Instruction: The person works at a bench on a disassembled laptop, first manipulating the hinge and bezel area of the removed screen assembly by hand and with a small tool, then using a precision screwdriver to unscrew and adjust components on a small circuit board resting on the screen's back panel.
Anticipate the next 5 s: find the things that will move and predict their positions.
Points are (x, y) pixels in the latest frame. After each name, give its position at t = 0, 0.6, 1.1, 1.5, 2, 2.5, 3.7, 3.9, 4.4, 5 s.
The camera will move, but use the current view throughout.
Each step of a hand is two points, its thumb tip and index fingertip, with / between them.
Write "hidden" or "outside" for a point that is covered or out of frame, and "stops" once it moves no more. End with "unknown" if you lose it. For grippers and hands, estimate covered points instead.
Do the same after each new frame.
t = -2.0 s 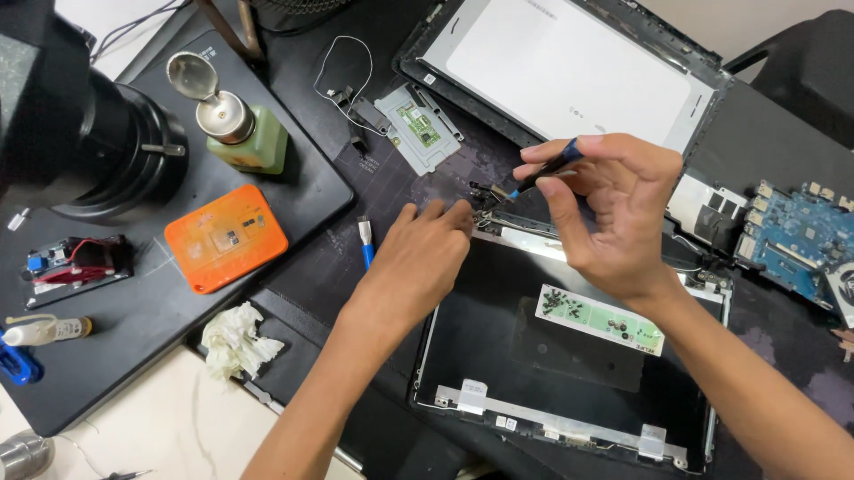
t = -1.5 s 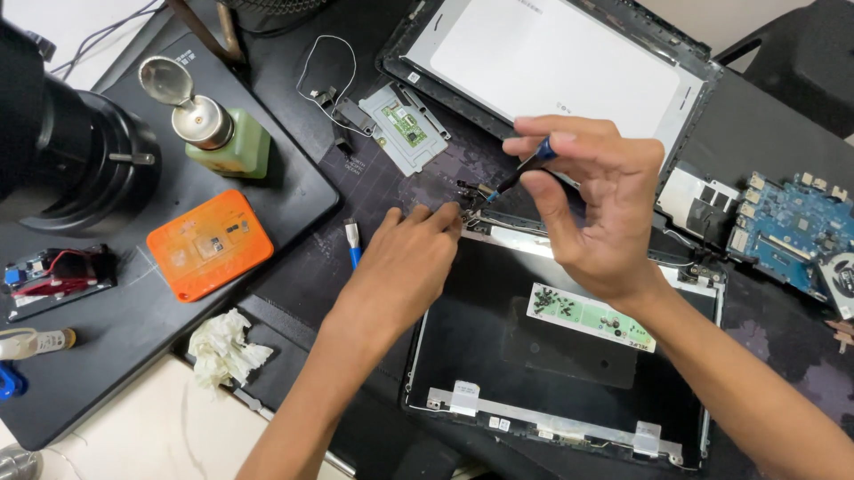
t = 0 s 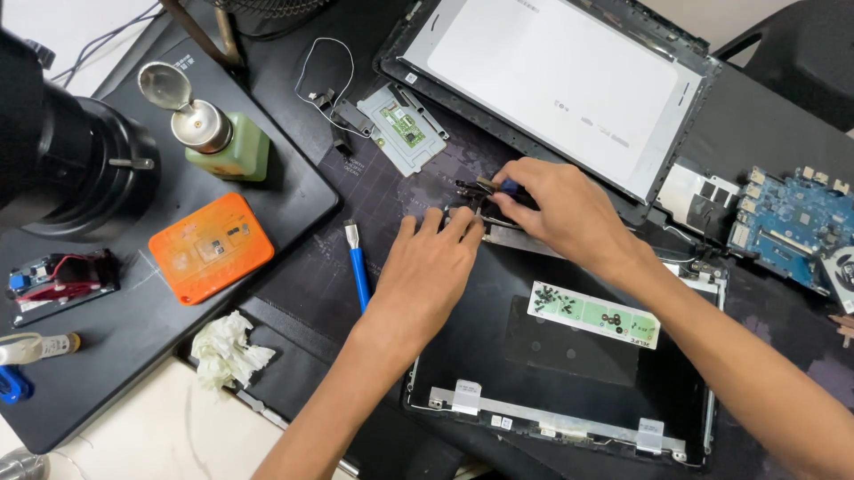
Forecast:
black and blue precision screwdriver: (504, 191) (535, 156) (545, 179) (536, 180) (525, 174) (517, 187) outside outside outside outside
left hand: (453, 259)/(471, 223) (447, 255)/(462, 228) (434, 261)/(466, 230) (433, 260)/(467, 234) (425, 264)/(466, 228) (450, 263)/(460, 237) (591, 339)/(598, 331) (602, 335)/(605, 325) (629, 292)/(634, 299) (613, 291)/(616, 293)
right hand: (495, 203)/(501, 185) (522, 196)/(519, 160) (555, 181)/(614, 142) (548, 178)/(597, 150) (529, 189)/(578, 148) (525, 191)/(563, 159) outside outside outside outside

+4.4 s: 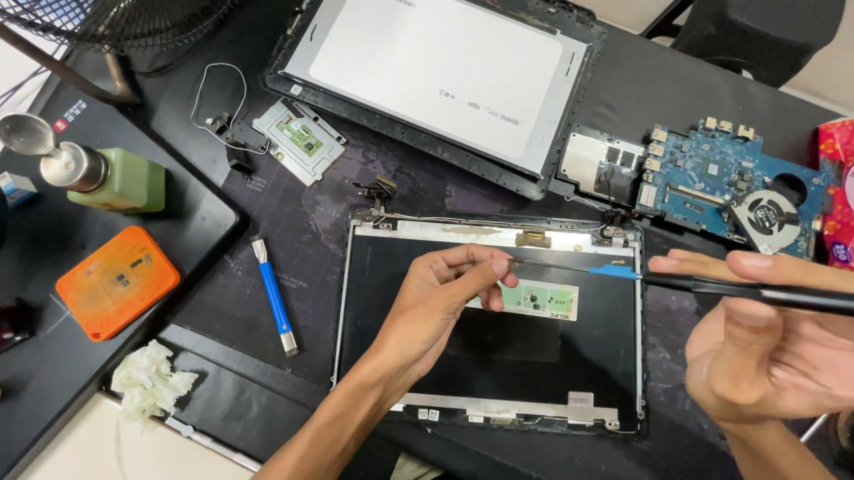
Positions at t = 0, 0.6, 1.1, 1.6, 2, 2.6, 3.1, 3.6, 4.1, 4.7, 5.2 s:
black and blue precision screwdriver: (707, 285) (689, 291) (453, 193) (335, 163) (312, 171) (312, 157) (313, 158) (304, 158) (507, 147) (732, 208) (781, 253)
left hand: (499, 262)/(513, 267) (484, 264)/(495, 264) (338, 228)/(322, 192) (344, 236)/(331, 197) (346, 236)/(338, 200) (344, 236)/(336, 200) (344, 236)/(339, 201) (344, 236)/(339, 201) (351, 231)/(348, 194) (504, 314)/(515, 296) (533, 285)/(528, 279)
right hand: (768, 292)/(756, 274) (733, 287)/(725, 277) (463, 191)/(510, 157) (351, 164)/(363, 125) (319, 183)/(331, 132) (310, 150)/(333, 102) (312, 150)/(331, 112) (302, 146)/(316, 117) (518, 150)/(572, 108) (743, 209)/(780, 170) (824, 248)/(812, 229)

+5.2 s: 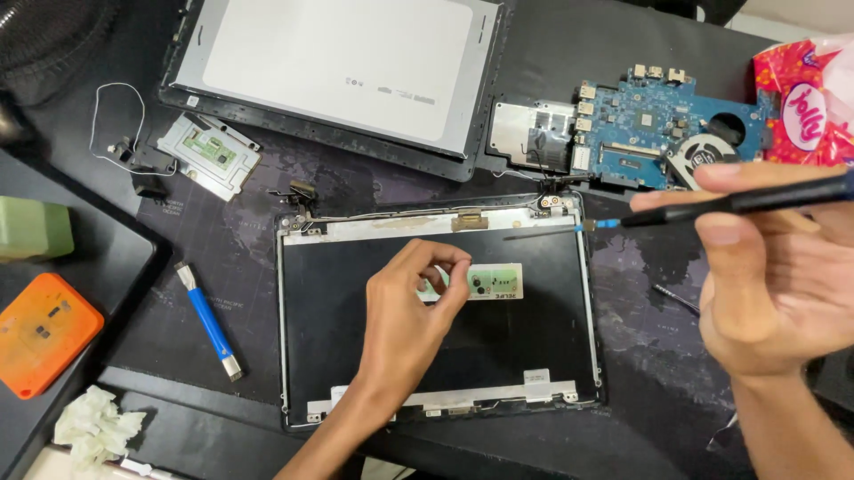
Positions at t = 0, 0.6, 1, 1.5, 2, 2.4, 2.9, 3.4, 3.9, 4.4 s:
black and blue precision screwdriver: (687, 211) (686, 244) (703, 232) (742, 224) (747, 218) (700, 186) (632, 154) (618, 161) stops
left hand: (465, 275)/(461, 269) (474, 256)/(487, 263) (488, 246)/(502, 250) (504, 240)/(514, 249) (505, 240)/(514, 249) (505, 241)/(508, 224) (492, 237)/(499, 224) (487, 267)/(492, 246) (457, 284)/(475, 275) (446, 292)/(467, 281)
right hand: (727, 200)/(714, 181) (729, 233)/(715, 214) (742, 220)/(730, 205) (795, 216)/(782, 188) (773, 205)/(759, 187) (701, 178)/(820, 119) (635, 162)/(703, 129) (636, 167)/(710, 144) (650, 160)/(716, 143) (639, 160)/(711, 143)

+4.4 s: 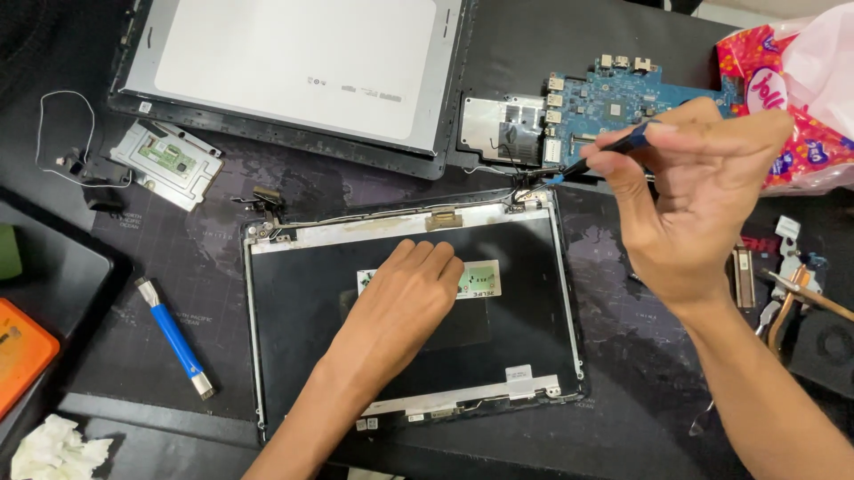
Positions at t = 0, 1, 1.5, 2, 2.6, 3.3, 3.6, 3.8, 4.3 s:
black and blue precision screwdriver: (591, 160) (648, 156) (650, 236) (653, 245) (634, 143) (613, 147) (323, 203) (188, 218) (162, 207)
left hand: (422, 295)/(443, 284) (447, 279)/(442, 271) (437, 254)/(448, 253) (443, 254)/(458, 254) (448, 249)/(459, 223) (385, 237)/(386, 203) (244, 256)/(230, 231) (243, 265)/(230, 241) (248, 270)/(227, 245)
right hand: (610, 157)/(681, 140) (664, 164)/(683, 147) (713, 233)/(714, 215) (681, 236)/(689, 235) (661, 134)/(747, 102) (612, 152)/(698, 119) (355, 197)/(369, 147) (231, 221)/(204, 177) (202, 210)/(169, 167)

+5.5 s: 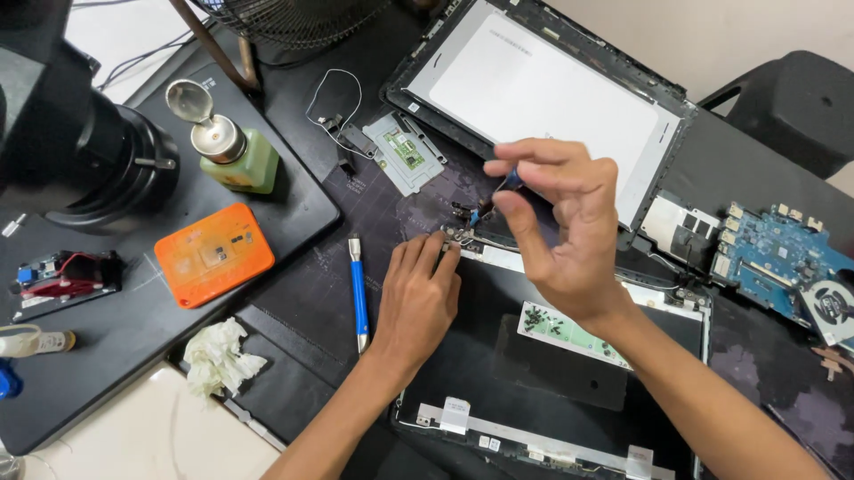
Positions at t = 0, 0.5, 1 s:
right hand: (495, 205)/(535, 180) (492, 203)/(528, 170) (495, 195)/(517, 175)

